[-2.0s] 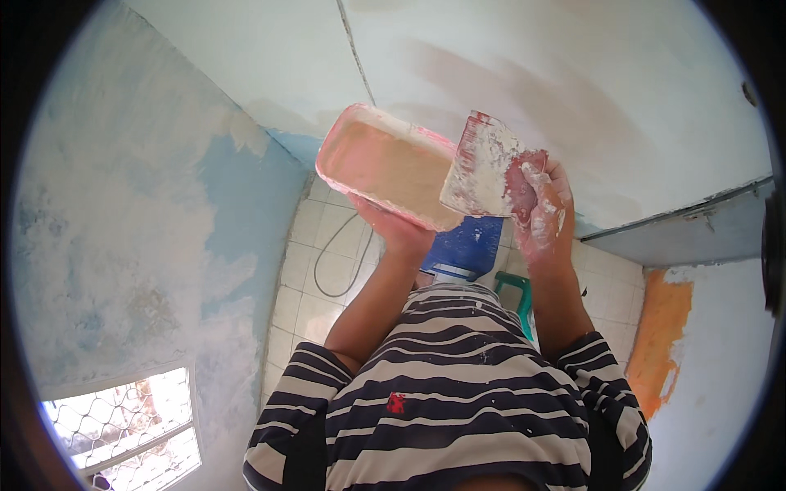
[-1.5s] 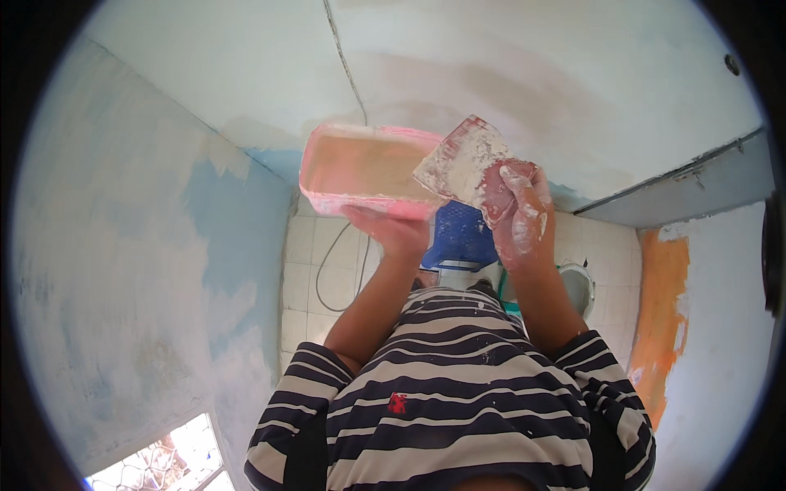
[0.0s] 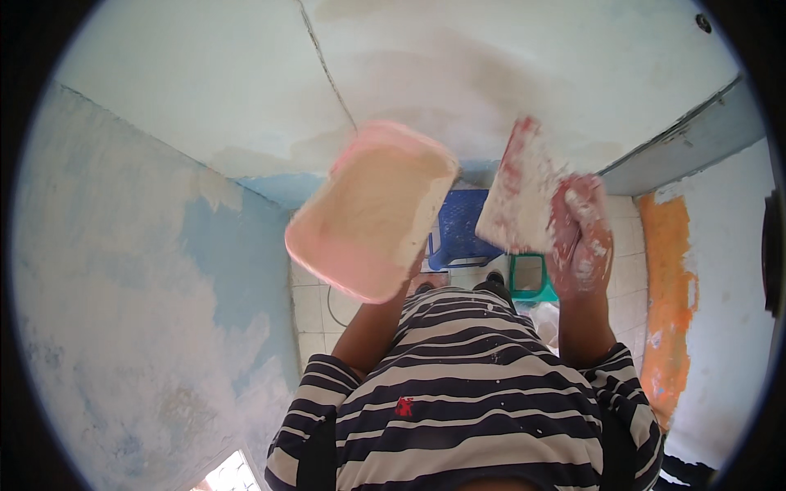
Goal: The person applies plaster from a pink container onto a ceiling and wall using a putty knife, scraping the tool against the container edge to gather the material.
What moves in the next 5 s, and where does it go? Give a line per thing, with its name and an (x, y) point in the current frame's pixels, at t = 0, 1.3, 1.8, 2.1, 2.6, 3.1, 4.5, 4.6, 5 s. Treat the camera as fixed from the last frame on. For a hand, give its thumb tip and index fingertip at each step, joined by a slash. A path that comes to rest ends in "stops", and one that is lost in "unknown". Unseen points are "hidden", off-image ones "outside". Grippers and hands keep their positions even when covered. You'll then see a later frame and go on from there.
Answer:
pink plastic plaster container: (372, 211) (392, 187) (402, 190) (403, 195) (444, 210) (439, 210) (426, 205) (417, 203) (418, 207)
red plaster-covered putty knife: (531, 193) (546, 166) (446, 243) (455, 224) (479, 172) (469, 172) (447, 188) (440, 207) (443, 186)
left hand: (405, 235)/(398, 204) (354, 205)/(379, 170) (359, 207)/(391, 173) (368, 206)/(401, 175) (416, 211)/(445, 196) (390, 205)/(429, 173) (378, 208)/(415, 180) (370, 209)/(406, 181) (368, 210)/(405, 179)
right hand: (570, 197)/(571, 179) (583, 194)/(594, 168) (490, 243)/(490, 219) (496, 232)/(499, 211) (521, 192)/(530, 179) (496, 183)/(501, 150) (477, 202)/(472, 175) (471, 218)/(463, 190) (477, 210)/(461, 174)

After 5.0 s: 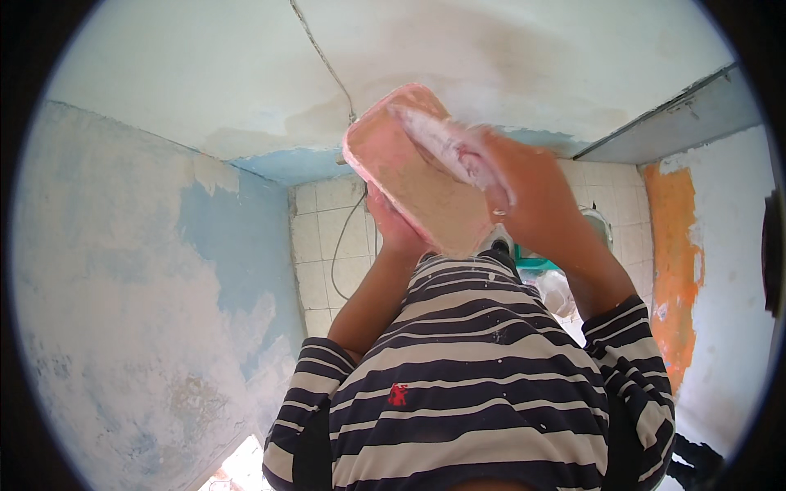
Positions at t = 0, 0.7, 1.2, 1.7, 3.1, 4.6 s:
pink plastic plaster container: (419, 172) (425, 175) (434, 182) (429, 176) (455, 153) (564, 155)
red plaster-covered putty knife: (446, 146) (460, 175) (465, 156) (449, 147) (504, 160) (630, 135)
left hand: (365, 178)/(403, 143) (371, 180)/(404, 147) (380, 183)/(412, 155) (372, 176)/(405, 147) (401, 158)/(430, 121) (534, 155)/(538, 113)
right hand: (484, 171)/(465, 132) (492, 204)/(471, 165) (497, 192)/(473, 152) (478, 185)/(456, 138) (529, 164)/(512, 136) (644, 155)/(637, 124)

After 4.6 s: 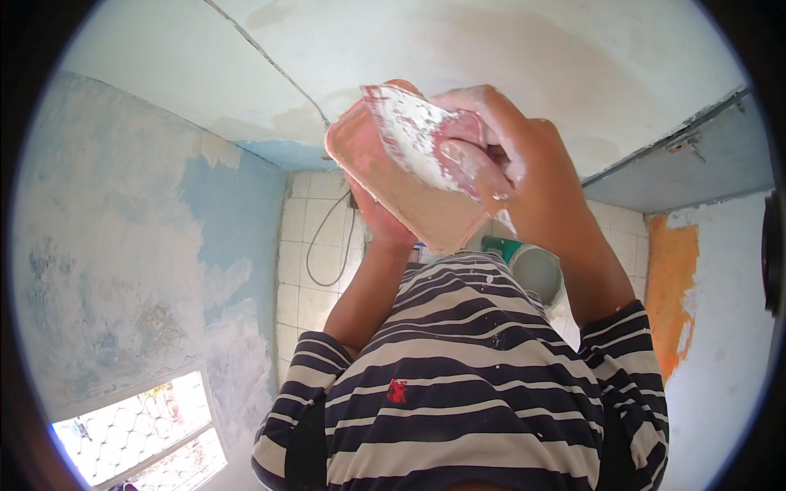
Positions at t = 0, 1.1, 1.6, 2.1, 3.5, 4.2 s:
pink plastic plaster container: (405, 167) (412, 165) (391, 174) (370, 173) (306, 169) (302, 166)
red plaster-covered putty knife: (421, 137) (436, 158) (410, 179) (389, 176) (280, 177) (283, 178)
left hand: (351, 166)/(382, 126) (362, 160)/(391, 130) (343, 185)/(368, 147) (319, 184)/(346, 147) (263, 179)/(290, 142) (259, 182)/(285, 143)
right hand: (456, 162)/(440, 123) (471, 169)/(452, 134) (432, 205)/(422, 160) (416, 196)/(405, 140) (307, 189)/(281, 131) (305, 192)/(282, 139)

